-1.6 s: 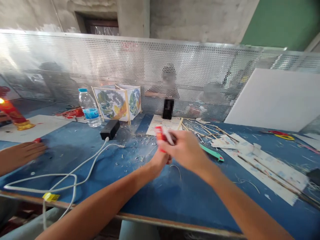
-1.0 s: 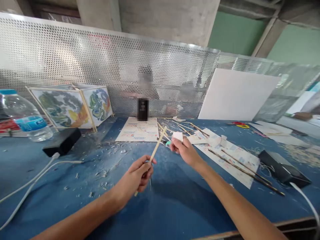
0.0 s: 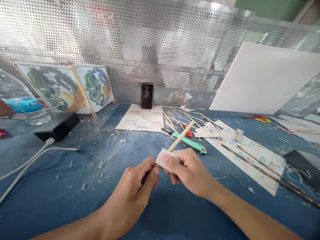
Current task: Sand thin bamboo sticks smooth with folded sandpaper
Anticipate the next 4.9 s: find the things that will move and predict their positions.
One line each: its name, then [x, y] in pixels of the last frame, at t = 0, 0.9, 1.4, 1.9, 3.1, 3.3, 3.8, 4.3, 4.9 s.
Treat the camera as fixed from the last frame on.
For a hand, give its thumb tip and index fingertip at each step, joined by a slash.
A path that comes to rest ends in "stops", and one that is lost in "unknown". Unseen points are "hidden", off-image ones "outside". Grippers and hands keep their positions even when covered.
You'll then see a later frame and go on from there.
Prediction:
thin pale bamboo stick: [170, 149] [166, 155] [168, 160] [169, 161] [160, 148] [160, 153] [162, 157] [163, 159] [164, 161]
folded white sandpaper: [166, 159] [172, 153] [188, 135] [191, 134] [173, 145] [180, 137] [198, 125] [171, 160] [189, 131]
left hand: [159, 164]/[160, 183] [163, 163]/[166, 173] [164, 165]/[168, 174] [164, 167]/[165, 177] [161, 155]/[159, 169] [161, 159]/[161, 169] [160, 159]/[162, 174] unknown
right hand: [167, 149]/[172, 171] [173, 145]/[176, 167] [185, 132]/[183, 153] [185, 130]/[183, 151] [176, 144]/[182, 155] [182, 133]/[182, 143] [202, 120]/[199, 133] [176, 156]/[176, 165] [185, 131]/[188, 151]

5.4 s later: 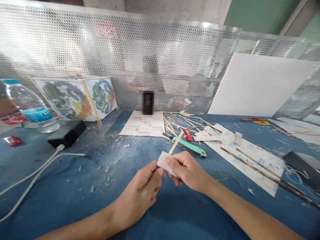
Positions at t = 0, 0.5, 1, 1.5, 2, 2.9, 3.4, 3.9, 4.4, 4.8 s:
thin pale bamboo stick: [169, 153] [161, 159] [164, 164] [169, 153] [162, 159] [166, 166] [165, 164] [163, 160] [163, 166] [162, 168]
folded white sandpaper: [166, 162] [180, 145] [181, 143] [166, 162] [188, 138] [186, 137] [188, 138] [180, 142] [183, 143] [178, 148]
left hand: [163, 166]/[163, 180] [158, 163]/[159, 178] [161, 167]/[164, 184] [162, 167]/[163, 183] [161, 161]/[166, 173] [165, 172]/[168, 186] [161, 170]/[164, 178] [160, 165]/[163, 173] [166, 167]/[169, 177] [166, 169]/[164, 183]
right hand: [169, 149]/[176, 169] [175, 142]/[176, 156] [176, 143]/[178, 161] [167, 150]/[171, 171] [194, 127]/[183, 144] [181, 139]/[184, 153] [180, 139]/[184, 154] [178, 138]/[179, 152] [180, 139]/[184, 154] [174, 145]/[180, 159]

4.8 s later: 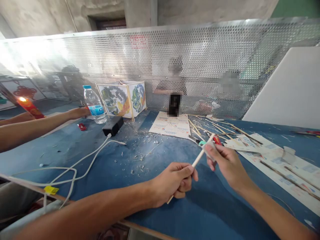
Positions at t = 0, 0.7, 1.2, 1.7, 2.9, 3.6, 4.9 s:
thin pale bamboo stick: [194, 165] [196, 167] [198, 171] [199, 170] [198, 168] [197, 167] [200, 167]
folded white sandpaper: [210, 149] [204, 158] [215, 145] [218, 144] [225, 140] [224, 142] [223, 144]
left hand: [197, 166]/[195, 179] [197, 169]/[204, 184] [198, 170]/[201, 186] [204, 171]/[200, 189] [203, 177]/[195, 184] [200, 172]/[194, 176] [205, 170]/[199, 185]
right hand: [205, 145]/[210, 161] [201, 152]/[210, 170] [212, 143]/[214, 161] [216, 141]/[218, 159] [223, 135]/[223, 155] [221, 137]/[224, 156] [219, 141]/[219, 160]

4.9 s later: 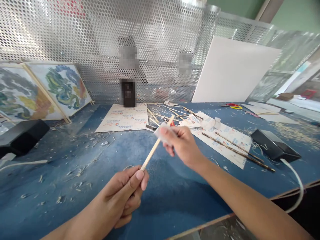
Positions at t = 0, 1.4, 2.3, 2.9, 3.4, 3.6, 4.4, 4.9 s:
folded white sandpaper: [165, 133] [161, 135] [156, 133] [151, 143] [148, 149] [160, 136] [159, 138] [156, 143]
left hand: [145, 170]/[147, 185] [143, 170]/[147, 185] [141, 164]/[145, 167] [141, 168]/[148, 174] [139, 172]/[148, 182] [140, 172]/[150, 183] [138, 174]/[148, 182] [140, 174]/[149, 185]
right hand: [159, 131]/[165, 149] [154, 135]/[164, 155] [160, 131]/[151, 137] [145, 148]/[152, 152] [147, 147]/[156, 161] [153, 136]/[164, 154] [152, 138]/[157, 153] [152, 141]/[159, 157]

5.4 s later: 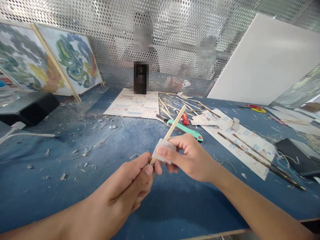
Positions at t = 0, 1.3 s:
folded white sandpaper: [164, 151] [178, 141]
right hand: [160, 143]/[166, 162] [170, 133]/[175, 157]

